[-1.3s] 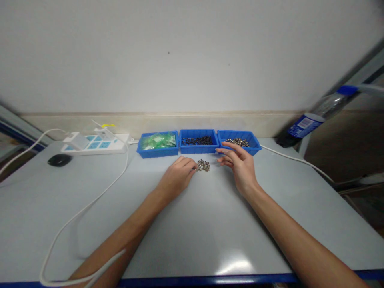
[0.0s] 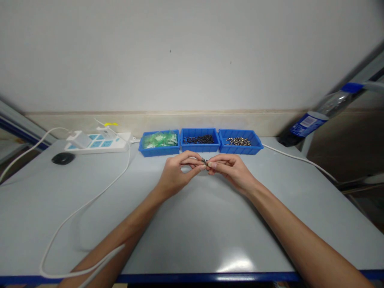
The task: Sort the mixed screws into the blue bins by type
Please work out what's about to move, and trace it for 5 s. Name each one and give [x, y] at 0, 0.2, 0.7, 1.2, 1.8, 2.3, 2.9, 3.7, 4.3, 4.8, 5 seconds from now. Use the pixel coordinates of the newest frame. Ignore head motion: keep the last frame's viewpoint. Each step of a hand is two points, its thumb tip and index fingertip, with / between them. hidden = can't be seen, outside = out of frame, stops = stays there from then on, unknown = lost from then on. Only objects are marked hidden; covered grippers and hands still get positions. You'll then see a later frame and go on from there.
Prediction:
small silver screw: [206, 164] [206, 164] [225, 150] hidden hidden hidden hidden hidden hidden hidden hidden
small silver screw: hidden hidden hidden [196, 167] [199, 159] [202, 163] [204, 164] hidden hidden hidden hidden
small silver screw: hidden hidden hidden hidden hidden hidden hidden hidden [200, 170] [204, 161] [205, 163]
left hand: [206, 168]/[202, 161] [206, 167]/[202, 161] [196, 170]/[202, 168] [194, 169]/[198, 169] [201, 162]/[197, 158] [204, 165]/[199, 160] [206, 168]/[201, 162] [197, 174]/[200, 177] [198, 172]/[204, 175] [206, 165]/[200, 162] [207, 165]/[199, 161]
right hand: [210, 164]/[208, 163] [210, 165]/[208, 165] [225, 147]/[220, 150] [230, 148]/[226, 143] [210, 160]/[208, 157] [206, 168]/[204, 162] [207, 165]/[205, 164] [232, 145]/[230, 138] [227, 146]/[223, 143] [209, 160]/[206, 160] [207, 165]/[204, 162]

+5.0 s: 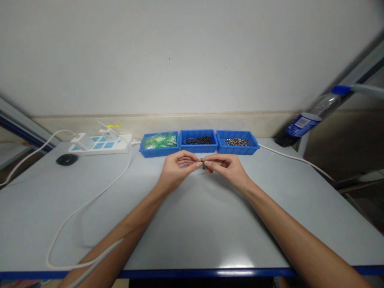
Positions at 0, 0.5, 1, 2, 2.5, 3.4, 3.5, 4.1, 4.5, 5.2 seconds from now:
small silver screw: [203, 162] [204, 161] [214, 156] hidden hidden hidden hidden hidden hidden hidden
small silver screw: hidden hidden hidden hidden hidden [197, 166] [197, 166] [202, 163] [204, 163] [212, 156]
left hand: [204, 164]/[197, 160] [204, 165]/[197, 161] [201, 164]/[200, 162] [205, 181]/[207, 183] [208, 182]/[212, 179] [196, 169]/[198, 171] [197, 169]/[199, 171] [201, 166]/[200, 163] [204, 165]/[201, 163] [199, 164]/[200, 161]
right hand: [204, 164]/[201, 161] [208, 161]/[204, 161] [213, 153]/[211, 158] [230, 145]/[227, 141] [230, 146]/[227, 143] [228, 146]/[224, 144] [227, 146]/[224, 144] [206, 164]/[205, 162] [206, 164]/[205, 162] [213, 154]/[209, 157]

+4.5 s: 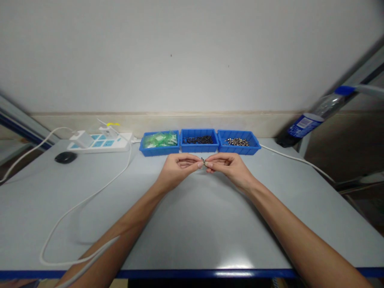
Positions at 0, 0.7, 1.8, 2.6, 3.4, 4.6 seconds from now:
small silver screw: [205, 163] [213, 156] hidden hidden hidden hidden
left hand: [205, 165]/[202, 162] [200, 163]/[201, 161] [203, 164]/[198, 162] [204, 165]/[194, 162] [203, 164]/[195, 160] [192, 170]/[193, 173]
right hand: [207, 164]/[206, 162] [214, 154]/[210, 157] [212, 155]/[209, 153] [206, 167]/[203, 162] [207, 165]/[205, 162] [232, 142]/[228, 140]

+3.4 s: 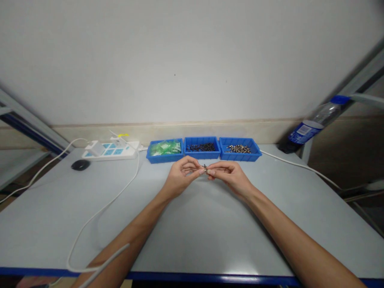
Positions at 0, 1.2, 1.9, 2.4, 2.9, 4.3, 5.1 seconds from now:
left hand: [206, 171]/[198, 167] [195, 176]/[197, 179] [204, 175]/[205, 175] [203, 170]/[200, 162] [206, 173]/[203, 164] [199, 173]/[202, 174] [203, 178]/[205, 179]
right hand: [209, 172]/[207, 169] [233, 150]/[229, 148] [217, 159]/[214, 160] [209, 173]/[206, 164] [209, 174]/[207, 170] [234, 151]/[231, 147] [225, 155]/[222, 154]

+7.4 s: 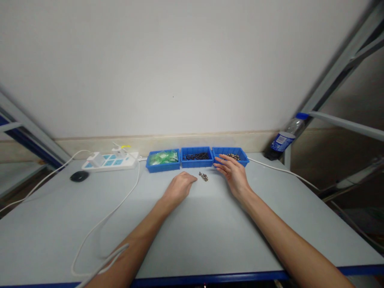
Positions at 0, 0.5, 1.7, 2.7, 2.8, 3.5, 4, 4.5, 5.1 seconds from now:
small silver screw: hidden [196, 177] [200, 174] [201, 175] [201, 175] [211, 167] hidden hidden hidden
small silver screw: hidden hidden hidden hidden hidden hidden [201, 175] [194, 176] [197, 171]
left hand: [191, 182]/[198, 181] [195, 179]/[200, 177] [201, 177]/[197, 171] [203, 177]/[199, 171] [202, 178]/[198, 171] [201, 174]/[201, 171] [201, 177]/[204, 180] [194, 176]/[199, 176] [198, 174]/[196, 167]
right hand: [221, 160]/[220, 155] [218, 162]/[216, 159] [202, 179]/[201, 175] [203, 177]/[202, 176] [204, 176]/[202, 176] [211, 165]/[206, 172] [228, 157]/[227, 153] [219, 160]/[216, 161] [206, 171]/[205, 168]

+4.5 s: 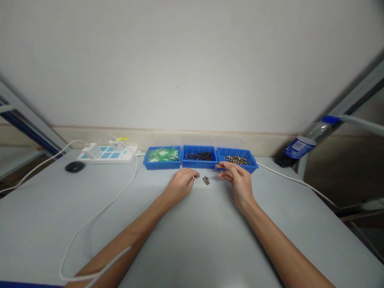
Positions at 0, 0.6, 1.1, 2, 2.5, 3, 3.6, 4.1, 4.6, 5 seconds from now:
small silver screw: [194, 178] [198, 173] [202, 176] [204, 178] [204, 179] [202, 179] [201, 180] [203, 178] [204, 178] hidden
left hand: [194, 178]/[200, 178] [199, 176]/[197, 168] [202, 178]/[197, 170] [203, 180]/[201, 177] [203, 179]/[202, 179] [203, 177]/[202, 182] [203, 177]/[201, 182] [205, 179]/[202, 180] [204, 180]/[202, 178] [201, 175]/[200, 175]
right hand: [224, 164]/[220, 163] [208, 174]/[207, 170] [203, 181]/[203, 176] [205, 180]/[206, 177] [204, 182]/[205, 178] [202, 183]/[204, 180] [202, 183]/[204, 180] [203, 180]/[204, 177] [206, 179]/[205, 176] [216, 168]/[210, 175]

